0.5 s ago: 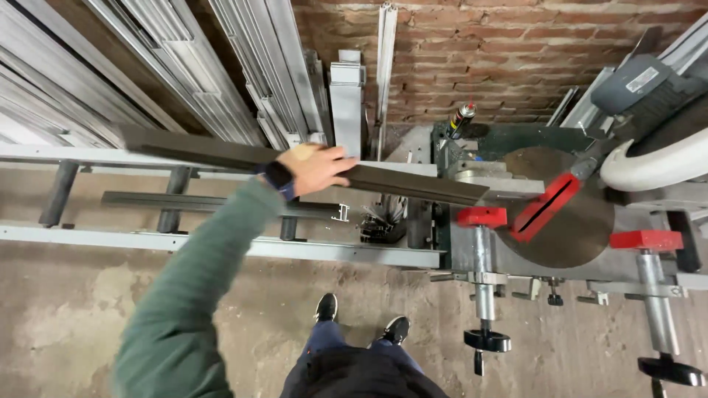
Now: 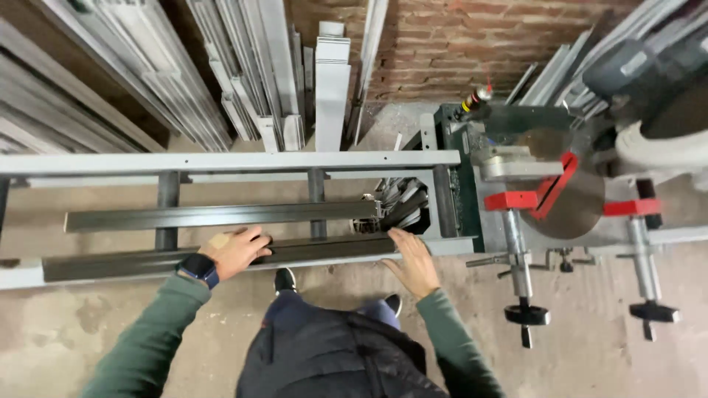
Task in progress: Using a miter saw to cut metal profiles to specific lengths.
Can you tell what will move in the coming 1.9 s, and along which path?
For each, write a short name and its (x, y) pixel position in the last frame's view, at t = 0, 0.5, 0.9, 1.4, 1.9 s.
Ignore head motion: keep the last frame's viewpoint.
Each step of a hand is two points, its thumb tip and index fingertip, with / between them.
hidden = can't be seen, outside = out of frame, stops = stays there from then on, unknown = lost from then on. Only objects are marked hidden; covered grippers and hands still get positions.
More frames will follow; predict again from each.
dark gray metal profile: (221, 256) (237, 247) (259, 250) (263, 241) (243, 250)
left hand: (269, 256)/(267, 244) (256, 242)/(252, 233) (116, 269)/(62, 259) (114, 249)/(83, 250) (106, 261)/(83, 260)
right hand: (387, 263)/(393, 233) (377, 242)/(384, 220) (387, 237)/(389, 213) (394, 237)/(402, 218) (385, 246)/(391, 225)

